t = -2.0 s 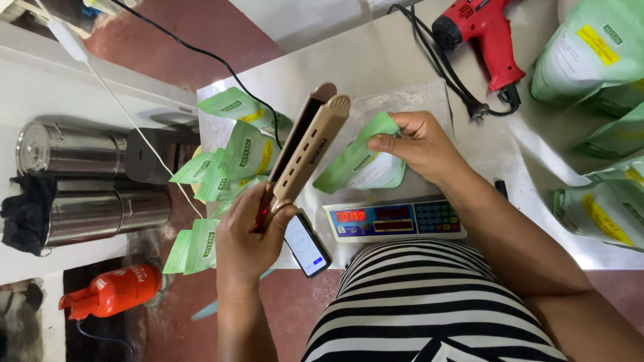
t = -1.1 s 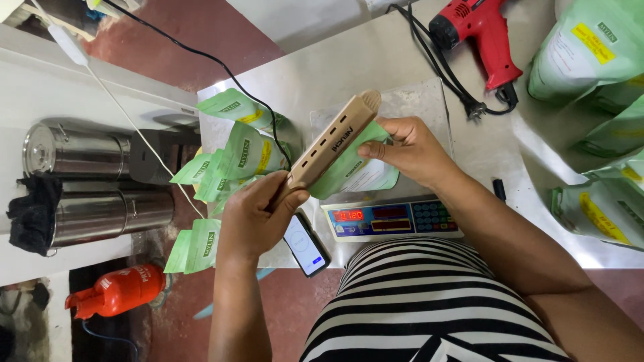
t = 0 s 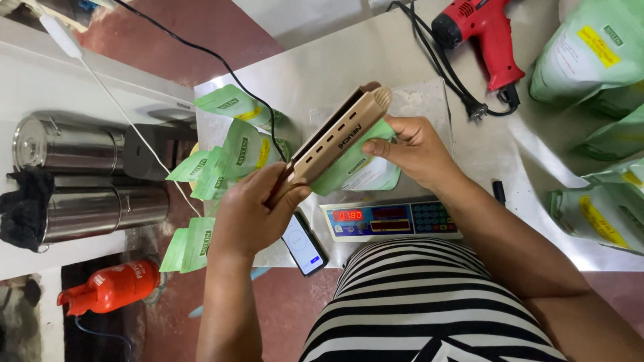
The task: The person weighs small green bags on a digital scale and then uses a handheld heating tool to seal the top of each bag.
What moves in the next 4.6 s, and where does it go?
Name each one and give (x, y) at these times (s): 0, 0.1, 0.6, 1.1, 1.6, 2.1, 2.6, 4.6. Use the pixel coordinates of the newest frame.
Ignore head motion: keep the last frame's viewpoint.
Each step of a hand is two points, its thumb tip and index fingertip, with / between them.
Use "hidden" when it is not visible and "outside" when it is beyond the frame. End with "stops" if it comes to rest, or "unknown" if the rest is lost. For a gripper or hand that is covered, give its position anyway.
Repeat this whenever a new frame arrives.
beige hair straightener: (337, 138) (338, 137) (339, 139) (340, 137) (345, 140) (345, 142) (346, 141) (303, 157)
left hand: (306, 190)/(290, 172) (308, 189)/(293, 173) (310, 188)/(295, 174) (311, 188)/(294, 169) (314, 187)/(289, 199) (316, 191)/(297, 186) (315, 188)/(298, 185) (296, 220)/(279, 199)
right hand: (359, 146)/(358, 141) (358, 145)/(358, 141) (361, 147)/(363, 144) (361, 147)/(360, 141) (404, 96)/(395, 89) (397, 95)/(395, 93) (398, 94)/(396, 93) unknown

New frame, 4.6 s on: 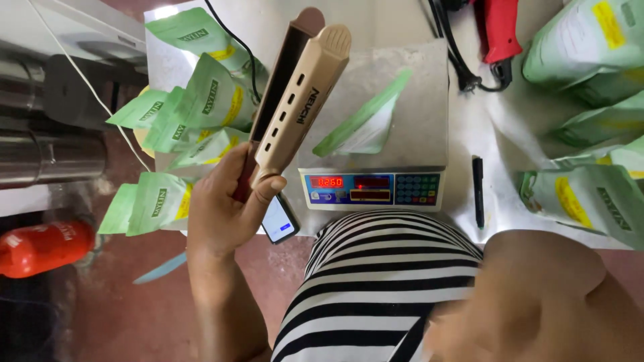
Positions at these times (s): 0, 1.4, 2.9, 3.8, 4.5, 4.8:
beige hair straightener: (296, 104) (291, 101) (316, 108) (278, 133) (302, 149) (299, 149)
green pouch with yellow label: (366, 123) (336, 130) (336, 139) (347, 140) stops
left hand: (283, 178)/(261, 153) (266, 166)/(238, 177) (284, 167)/(264, 157) (265, 205)/(237, 180) (274, 211)/(255, 207) (273, 209)/(251, 210)

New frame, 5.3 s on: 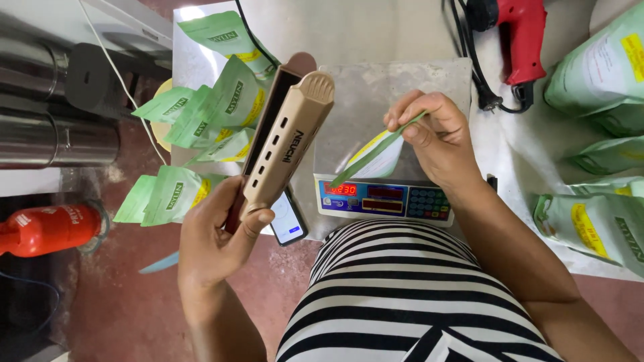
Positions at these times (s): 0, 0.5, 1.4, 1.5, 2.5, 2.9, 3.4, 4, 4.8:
beige hair straightener: (285, 141) (286, 139) (262, 153) (266, 154) (295, 162) (300, 161) (254, 137) (273, 137) (285, 144)
green pouch with yellow label: (375, 153) (379, 154) (393, 141) (395, 138) (379, 155) (377, 154) (436, 131) (541, 108) (541, 122)
left hand: (273, 210)/(256, 198) (275, 207)/(256, 196) (252, 215)/(240, 207) (254, 215)/(243, 206) (263, 208)/(254, 204) (266, 205)/(256, 201) (246, 194)/(245, 164) (260, 194)/(258, 170) (266, 201)/(261, 173)
right hand: (402, 125)/(402, 121) (416, 130)/(415, 126) (396, 107)/(402, 112) (396, 114)/(402, 118) (366, 143)/(370, 148) (371, 143)/(375, 135) (508, 126)/(509, 116) (607, 96)/outside (530, 96)/(514, 76)

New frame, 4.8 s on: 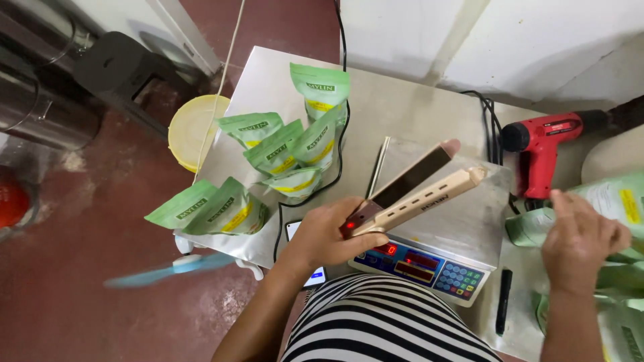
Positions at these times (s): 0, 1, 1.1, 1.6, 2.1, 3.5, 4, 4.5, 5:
beige hair straightener: (413, 196) (400, 231) (400, 234) (391, 231) (382, 220) (447, 195) (439, 194) stops
green pouch with yellow label: (321, 95) (321, 95) (321, 95) (326, 100) (377, 41) (473, 212) (467, 213) (470, 217) (471, 217)
left hand: (383, 241)/(370, 214) (377, 264)/(359, 244) (374, 262)/(359, 245) (372, 264)/(359, 244) (370, 254)/(358, 233) (413, 237)/(399, 202) (407, 234)/(387, 212) (408, 234)/(384, 223) (405, 231)/(383, 219)
right hand: (566, 213)/(556, 195) (361, 77)/(349, 80) (336, 66)/(315, 74) (323, 70)/(321, 79) outside/(431, 3) (525, 198)/(516, 207) (518, 198)/(507, 202) (520, 202)/(509, 204) (522, 203)/(510, 208)

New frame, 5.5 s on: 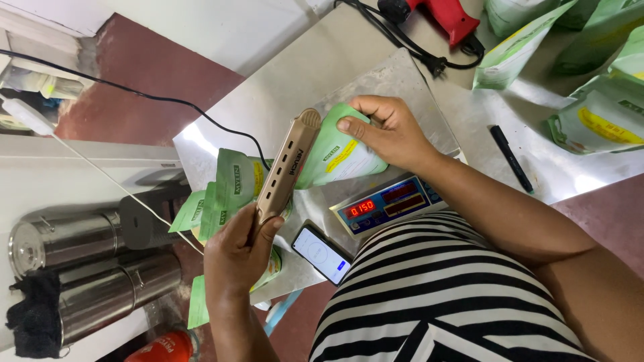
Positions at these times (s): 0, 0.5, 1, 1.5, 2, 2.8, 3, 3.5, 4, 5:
beige hair straightener: (288, 166) (290, 165) (292, 172) (291, 153) (296, 156) (302, 158) (275, 151) (293, 162) (298, 161) (314, 154)
green pouch with yellow label: (343, 153) (343, 151) (344, 158) (330, 168) (328, 169) (329, 167) (327, 167) (326, 170) (328, 169) (343, 165)
left hand: (278, 222)/(264, 221) (282, 220)/(261, 218) (277, 223)/(277, 228) (274, 216)/(268, 203) (280, 214)/(274, 207) (294, 209)/(268, 200) (282, 217)/(261, 198) (284, 221)/(265, 207) (287, 218)/(270, 205) (298, 206)/(274, 209)
right hand: (338, 123)/(337, 130) (340, 122)/(335, 125) (341, 128)/(348, 139) (326, 144)/(340, 154) (326, 146)/(339, 157) (329, 144)/(340, 156) (330, 144)/(343, 157) (325, 147)/(340, 161) (326, 145)/(338, 159) (355, 96)/(350, 93)

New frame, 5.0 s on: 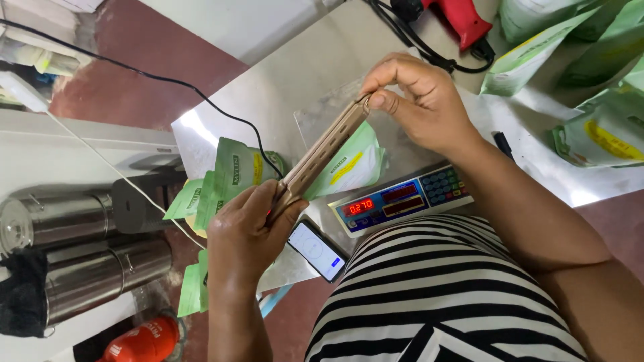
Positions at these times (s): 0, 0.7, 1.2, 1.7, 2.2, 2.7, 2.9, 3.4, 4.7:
beige hair straightener: (322, 151) (315, 145) (298, 135) (299, 136) (307, 137) (305, 138) (309, 138) (256, 140) (274, 157)
green pouch with yellow label: (350, 164) (346, 163) (335, 163) (329, 176) (326, 186) (325, 189) (326, 189) (334, 183) (377, 145)
left hand: (302, 203)/(277, 204) (296, 200)/(272, 207) (281, 203)/(261, 188) (284, 203)/(265, 187) (291, 198)/(283, 197) (300, 197)/(280, 187) (302, 196)/(278, 186) (265, 207)/(272, 201) (289, 210)/(265, 197)
right hand: (369, 95)/(364, 91) (363, 111)/(351, 100) (341, 138)/(343, 146) (328, 157)/(347, 170) (322, 168)/(342, 180) (324, 172)/(342, 185) (325, 171)/(346, 186) (342, 162)/(356, 175) (393, 102)/(394, 100)

